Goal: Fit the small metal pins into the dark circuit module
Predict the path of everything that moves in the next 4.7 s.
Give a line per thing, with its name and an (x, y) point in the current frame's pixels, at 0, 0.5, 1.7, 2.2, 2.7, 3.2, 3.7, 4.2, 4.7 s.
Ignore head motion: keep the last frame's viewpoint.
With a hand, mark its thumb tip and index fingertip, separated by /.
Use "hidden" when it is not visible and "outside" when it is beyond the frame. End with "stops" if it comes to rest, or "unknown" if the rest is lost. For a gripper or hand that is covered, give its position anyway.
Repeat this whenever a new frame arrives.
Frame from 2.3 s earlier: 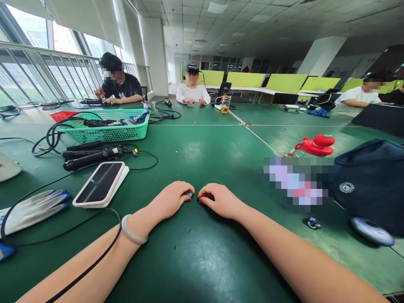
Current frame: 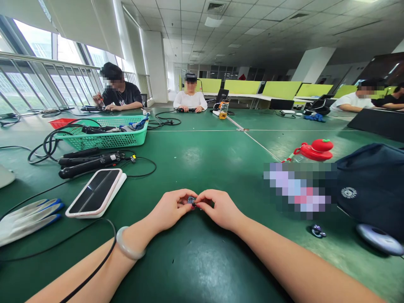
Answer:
small black plastic insert: hidden hidden hidden hidden (293, 205) (272, 211) (208, 196) (197, 197) (196, 197)
left hand: (194, 206)/(198, 200) (194, 206)/(198, 196) (191, 198)/(194, 191) (190, 198)/(194, 192) (190, 197)/(194, 193) (190, 197)/(194, 194) (191, 197)/(194, 193) (192, 201)/(196, 193) (192, 201)/(195, 192)
right hand: (198, 204)/(195, 205) (202, 198)/(192, 197) (199, 201)/(200, 203) (221, 175)/(219, 166) (269, 200)/(268, 198) (260, 207)/(271, 202) (212, 200)/(197, 185) (202, 197)/(199, 195) (198, 196)/(195, 196)

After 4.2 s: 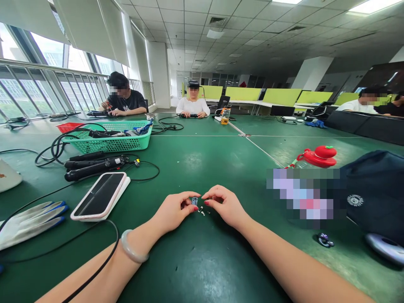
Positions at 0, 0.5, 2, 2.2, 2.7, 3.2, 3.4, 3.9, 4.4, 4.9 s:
left hand: (196, 206)/(200, 197) (196, 206)/(199, 197) (198, 209)/(203, 197) (198, 209)/(204, 197) (197, 208)/(203, 196) (197, 209)/(203, 197) (196, 206)/(201, 195) (197, 209)/(203, 196) (196, 213)/(205, 197) (195, 215)/(206, 198)
right hand: (206, 202)/(203, 200) (202, 201)/(199, 201) (201, 207)/(199, 207) (201, 206)/(200, 206) (201, 205)/(200, 206) (201, 205)/(200, 206) (201, 204)/(200, 205) (200, 206)/(197, 206) (200, 209)/(195, 210) (199, 209)/(196, 211)

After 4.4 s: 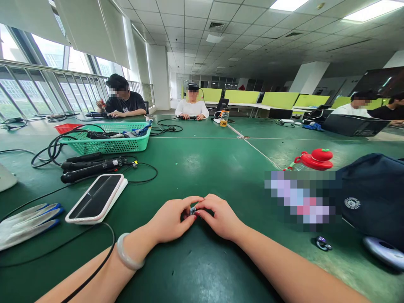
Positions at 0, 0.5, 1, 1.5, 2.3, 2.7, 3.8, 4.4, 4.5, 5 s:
dark circuit module: (193, 210) (192, 212) (193, 211) (191, 210) (193, 212) (186, 209) (188, 202) (188, 203) stops
left hand: (194, 216)/(203, 199) (193, 218)/(204, 201) (192, 218)/(203, 202) (194, 216)/(203, 201) (196, 218)/(204, 198) (190, 210)/(200, 201) (187, 203)/(196, 198) (189, 206)/(192, 199) (191, 207)/(193, 201) (193, 213)/(193, 204)
right hand: (197, 211)/(193, 213) (197, 212)/(193, 214) (197, 213)/(195, 215) (197, 211)/(195, 214) (197, 211)/(194, 212) (197, 215)/(193, 207) (197, 218)/(192, 212) (193, 215)/(193, 218) (195, 211)/(194, 215) (201, 201)/(196, 204)

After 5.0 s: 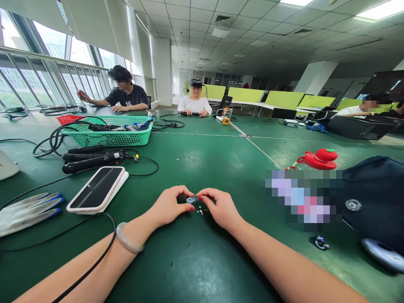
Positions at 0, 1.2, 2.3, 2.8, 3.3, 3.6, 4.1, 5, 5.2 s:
dark circuit module: (191, 199) (190, 199) (193, 207) (193, 207) (193, 209) (191, 209) (193, 208) (193, 205) (192, 205)
left hand: (193, 207)/(193, 199) (195, 206)/(192, 198) (195, 216)/(195, 207) (196, 214)/(195, 206) (196, 217)/(194, 209) (196, 218)/(195, 210) (195, 217)/(194, 208) (195, 213)/(195, 204) (195, 213)/(195, 204)
right hand: (201, 196)/(196, 198) (200, 214)/(204, 213) (202, 204)/(200, 209) (206, 207)/(206, 211) (200, 202)/(198, 208) (196, 205)/(194, 209) (200, 199)/(196, 202) (199, 209)/(198, 211) (200, 205)/(197, 207)

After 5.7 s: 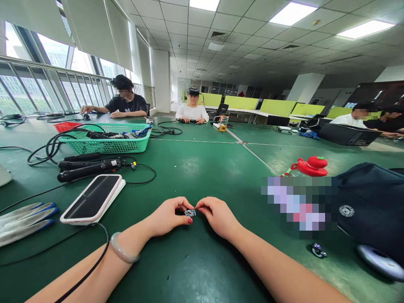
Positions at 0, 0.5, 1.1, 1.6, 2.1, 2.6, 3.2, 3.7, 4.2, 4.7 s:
left hand: (192, 221)/(193, 212) (192, 221)/(192, 212) (192, 222)/(193, 212) (192, 222)/(193, 213) (192, 222)/(193, 213) (192, 222)/(193, 213) (192, 221)/(192, 212) (193, 220)/(192, 212) (193, 220)/(193, 213) (191, 210)/(196, 203)
right hand: (201, 208)/(195, 211) (201, 209)/(195, 213) (203, 208)/(198, 211) (201, 210)/(197, 210) (199, 212)/(198, 216) (198, 211)/(197, 214) (203, 211)/(201, 215) (200, 206)/(198, 210) (195, 210)/(193, 214) (192, 211)/(194, 209)

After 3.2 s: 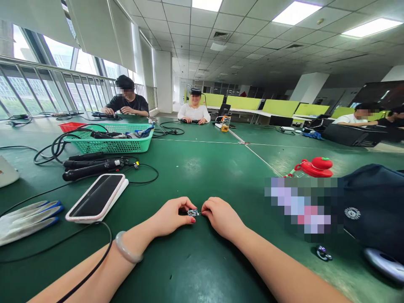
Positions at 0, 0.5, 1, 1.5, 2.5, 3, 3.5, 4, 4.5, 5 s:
dark circuit module: (193, 213) (192, 212) (191, 212) (192, 207) (155, 191) (140, 185) (173, 199) hidden hidden hidden
left hand: (195, 221)/(195, 212) (196, 220)/(195, 212) (196, 220)/(195, 213) (194, 210)/(199, 203) (138, 191)/(144, 186) (146, 186)/(148, 183) (177, 202)/(182, 198) (147, 186)/(152, 184) (180, 206)/(186, 206) (185, 211)/(194, 213)
right hand: (206, 211)/(204, 215) (203, 206)/(200, 210) (198, 210)/(196, 214) (194, 211)/(197, 209) (212, 200)/(208, 202) (210, 205)/(206, 207) (206, 207)/(203, 209) (204, 214)/(201, 213) (218, 198)/(208, 186) (295, 294)/(243, 286)

